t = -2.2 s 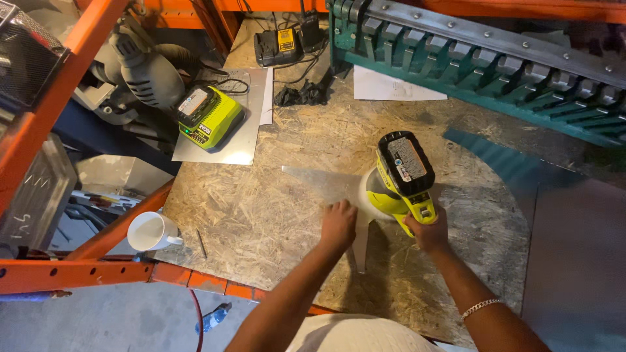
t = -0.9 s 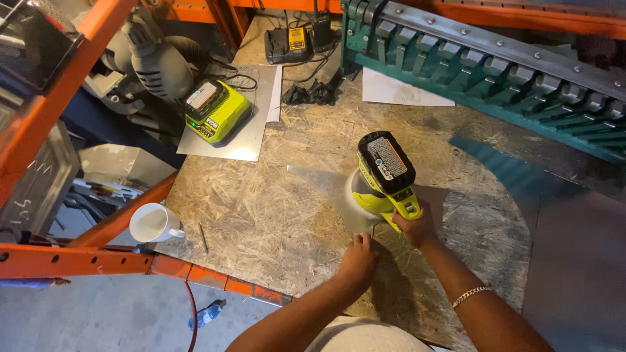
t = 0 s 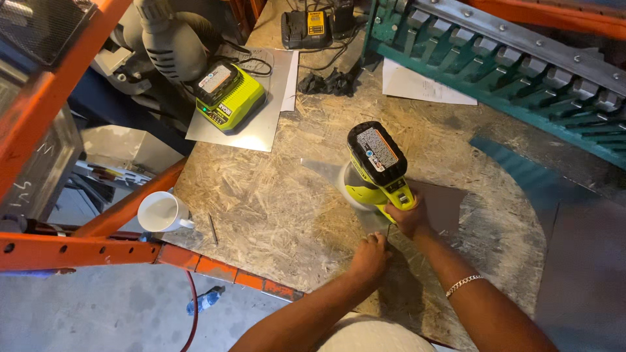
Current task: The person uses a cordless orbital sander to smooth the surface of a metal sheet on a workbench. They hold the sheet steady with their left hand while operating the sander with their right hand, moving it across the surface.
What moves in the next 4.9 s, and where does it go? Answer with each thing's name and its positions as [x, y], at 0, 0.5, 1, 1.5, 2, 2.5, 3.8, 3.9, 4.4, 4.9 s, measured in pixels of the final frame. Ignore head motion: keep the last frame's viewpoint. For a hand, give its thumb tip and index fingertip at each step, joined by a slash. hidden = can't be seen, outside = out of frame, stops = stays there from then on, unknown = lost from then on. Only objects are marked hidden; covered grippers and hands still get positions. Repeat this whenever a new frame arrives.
yellow-green cordless orbital sander: [375, 171] [368, 168] [360, 166] [346, 158] [321, 147] [361, 168] [444, 191] [432, 189] [393, 174] [370, 166]
left hand: [390, 254]/[380, 238] [387, 257]/[383, 250] [383, 251]/[381, 236] [383, 258]/[381, 251] [384, 254]/[382, 245] [382, 251]/[381, 238] [377, 264]/[374, 247] [377, 262]/[374, 247] [388, 258]/[377, 248] [391, 260]/[378, 240]
right hand: [386, 206]/[388, 205] [379, 203]/[382, 205] [369, 200]/[379, 204] [355, 192]/[365, 196] [332, 182]/[344, 185] [370, 201]/[377, 204] [436, 228]/[441, 225] [424, 225]/[430, 221] [393, 211]/[395, 208] [373, 203]/[375, 201]

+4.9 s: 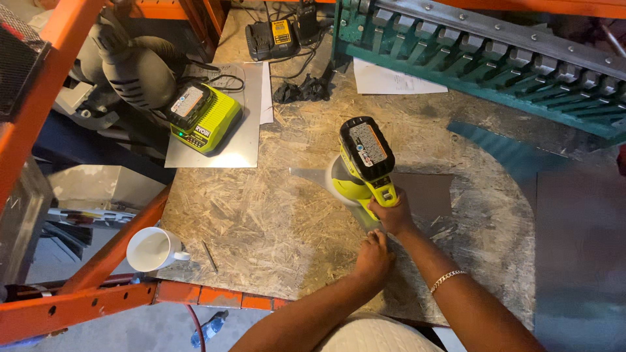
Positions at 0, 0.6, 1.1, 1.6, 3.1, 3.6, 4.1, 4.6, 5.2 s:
yellow-green cordless orbital sander: [363, 167] [393, 174] [446, 180] [455, 183] [373, 176] [412, 179] [446, 179] [435, 178] [409, 186]
left hand: [397, 256]/[380, 238] [387, 256]/[384, 251] [385, 260]/[381, 252] [384, 263]/[381, 252] [377, 262]/[379, 260] [378, 268]/[379, 262] [381, 257]/[377, 253] [339, 192]/[329, 185] [338, 189]/[329, 178]
right hand: [372, 203]/[373, 201] [397, 209]/[402, 208] [443, 214]/[447, 211] [449, 219]/[454, 214] [380, 213]/[383, 212] [412, 214]/[415, 213] [441, 215]/[446, 210] [433, 216]/[437, 211] [415, 225]/[418, 221]

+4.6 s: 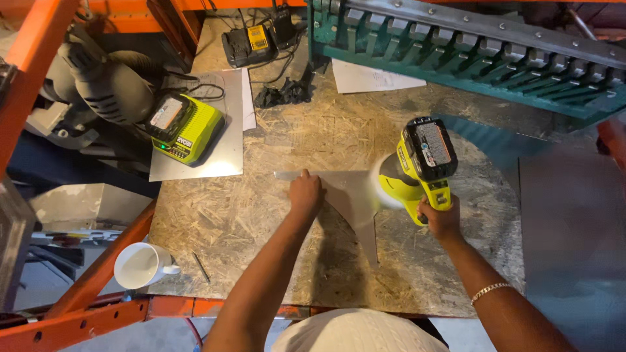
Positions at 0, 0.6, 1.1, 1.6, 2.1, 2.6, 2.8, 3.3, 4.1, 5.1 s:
yellow-green cordless orbital sander: [418, 169] [392, 180] [385, 192] [392, 211] [399, 227] [391, 223] [384, 208] [393, 179] [444, 176] [386, 171]
right hand: [419, 207]/[422, 202] [401, 217]/[404, 214] [396, 230]/[398, 227] [405, 252]/[405, 249] [412, 267]/[415, 264] [407, 266]/[407, 259] [397, 248]/[398, 245] [399, 217]/[402, 215] [442, 208]/[447, 206] [391, 209]/[394, 208]

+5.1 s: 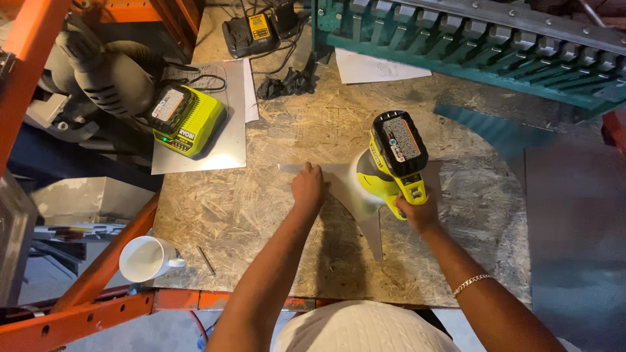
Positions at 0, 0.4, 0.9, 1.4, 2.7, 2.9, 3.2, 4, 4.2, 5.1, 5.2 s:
yellow-green cordless orbital sander: [392, 163] [392, 166] [424, 165] [419, 168] [392, 167] [389, 164] [399, 161] [448, 167] [443, 166] [389, 157] [381, 159]
left hand: [329, 187]/[315, 176] [330, 187]/[316, 178] [330, 187]/[317, 180] [330, 187]/[317, 180] [331, 184]/[317, 172] [325, 182]/[319, 178] [343, 193]/[323, 179] [372, 220]/[375, 212] [376, 230]/[372, 219] [388, 249]/[381, 233] [386, 247]/[378, 231]
right hand: [397, 202]/[400, 200] [396, 203]/[400, 202] [425, 200]/[429, 196] [422, 203]/[425, 199] [399, 205]/[401, 202] [399, 200]/[399, 201] [405, 197]/[407, 193] [447, 203]/[451, 197] [443, 201]/[447, 196] [397, 194]/[399, 191] [391, 196]/[392, 192]

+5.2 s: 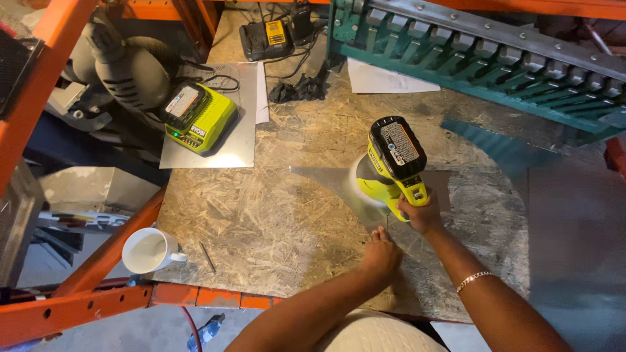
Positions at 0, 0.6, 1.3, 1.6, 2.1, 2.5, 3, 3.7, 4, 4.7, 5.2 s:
yellow-green cordless orbital sander: [391, 167] [359, 159] [323, 147] [323, 149] [378, 160] [427, 169] [443, 175] [382, 165] [355, 157] [363, 163] [424, 169]
right hand: [399, 204]/[401, 200] [372, 195]/[373, 195] [338, 181]/[343, 181] [339, 182]/[345, 184] [388, 192]/[390, 192] [430, 204]/[434, 202] [448, 211]/[451, 207] [394, 195]/[397, 194] [370, 192]/[371, 188] [374, 198]/[381, 193] [428, 207]/[432, 201]

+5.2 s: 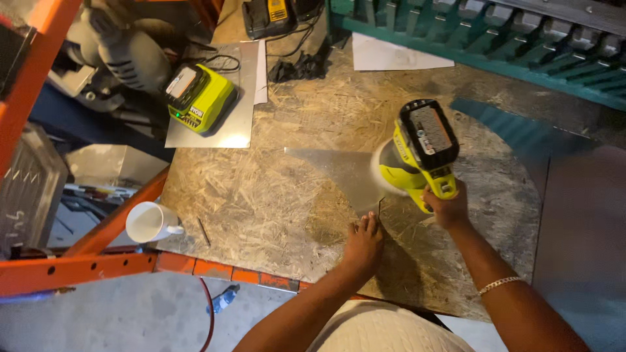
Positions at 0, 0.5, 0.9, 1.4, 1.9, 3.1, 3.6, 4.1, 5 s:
yellow-green cordless orbital sander: [419, 154] [448, 156] [423, 160] [376, 149] [340, 143] [422, 159] [441, 162] [393, 157] [379, 157]
right hand: [420, 195]/[425, 189] [446, 195]/[451, 191] [429, 197]/[430, 194] [388, 183]/[391, 184] [353, 177]/[361, 179] [429, 199]/[432, 193] [445, 200]/[449, 199] [401, 193]/[405, 192] [388, 193]/[393, 190]

